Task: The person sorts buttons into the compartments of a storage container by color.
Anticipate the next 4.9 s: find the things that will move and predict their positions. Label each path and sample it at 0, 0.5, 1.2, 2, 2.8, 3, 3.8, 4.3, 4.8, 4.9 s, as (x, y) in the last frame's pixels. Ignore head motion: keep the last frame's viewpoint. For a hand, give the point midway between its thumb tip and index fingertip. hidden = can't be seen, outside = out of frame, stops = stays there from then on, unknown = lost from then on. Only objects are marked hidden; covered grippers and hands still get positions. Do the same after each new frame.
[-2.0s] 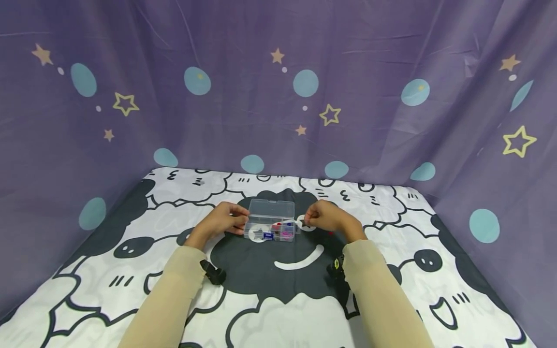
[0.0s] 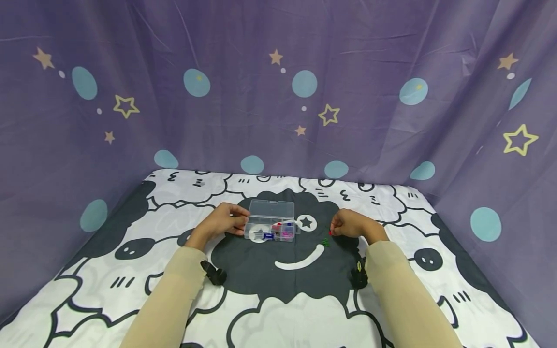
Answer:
small red button: (332, 233) (331, 232) (332, 233) (323, 213) (302, 214) (292, 214) (277, 220) hidden hidden hidden
right hand: (326, 234) (326, 234) (326, 234) (317, 219) (297, 216) (287, 215) (271, 218) (281, 219) (301, 224) (305, 226)

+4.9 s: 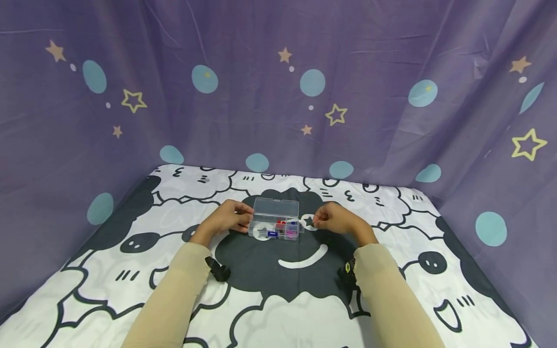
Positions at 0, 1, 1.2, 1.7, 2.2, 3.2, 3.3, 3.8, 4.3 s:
small green button: (331, 240) (331, 240) (331, 238) (326, 229) (316, 225) (289, 219) (286, 218) (272, 221) (266, 224)
right hand: (310, 226) (327, 240) (327, 237) (320, 229) (310, 225) (283, 220) (281, 220) (266, 221) (260, 222)

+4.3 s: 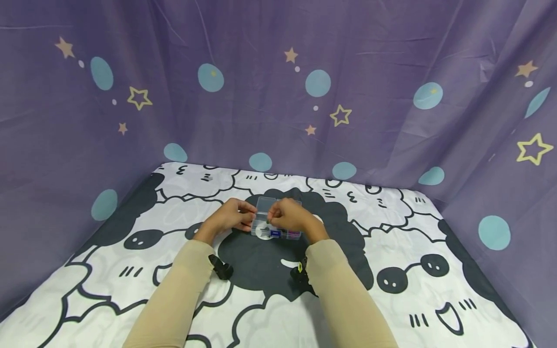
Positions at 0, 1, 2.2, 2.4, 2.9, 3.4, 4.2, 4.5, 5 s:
small green button: (333, 245) (333, 245) (333, 245) (333, 245) (333, 241) (328, 231) (312, 218) (305, 218) (290, 217)
right hand: (263, 221) (284, 222) (327, 244) (329, 245) (330, 244) (324, 233) (309, 220) (302, 220) (287, 219)

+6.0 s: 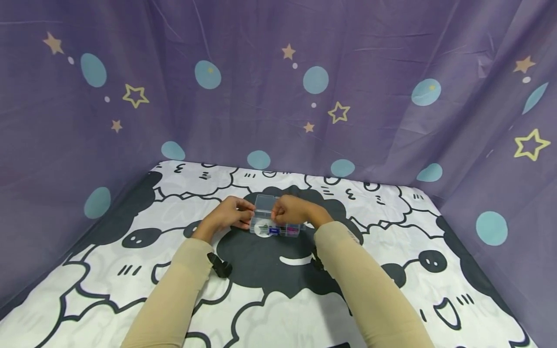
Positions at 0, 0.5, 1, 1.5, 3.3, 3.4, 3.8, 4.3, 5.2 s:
small green button: (327, 239) (327, 239) (327, 239) (327, 239) (327, 239) (327, 239) (327, 236) (327, 229) (304, 221)
right hand: (268, 221) (278, 219) (300, 222) (322, 233) (322, 240) (322, 240) (322, 237) (322, 231) (299, 222)

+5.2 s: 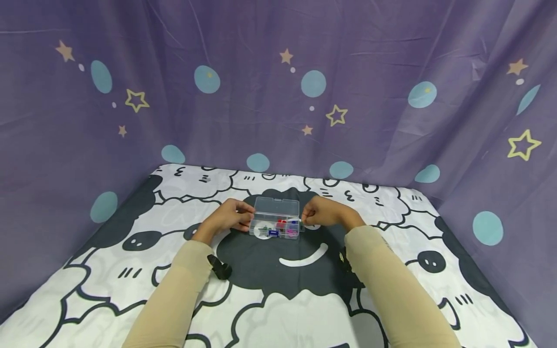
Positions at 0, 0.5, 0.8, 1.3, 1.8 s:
small green button: (303, 222) (288, 221) (279, 222) (270, 223) (271, 225)
right hand: (299, 223) (283, 222) (273, 223) (266, 224) (266, 223)

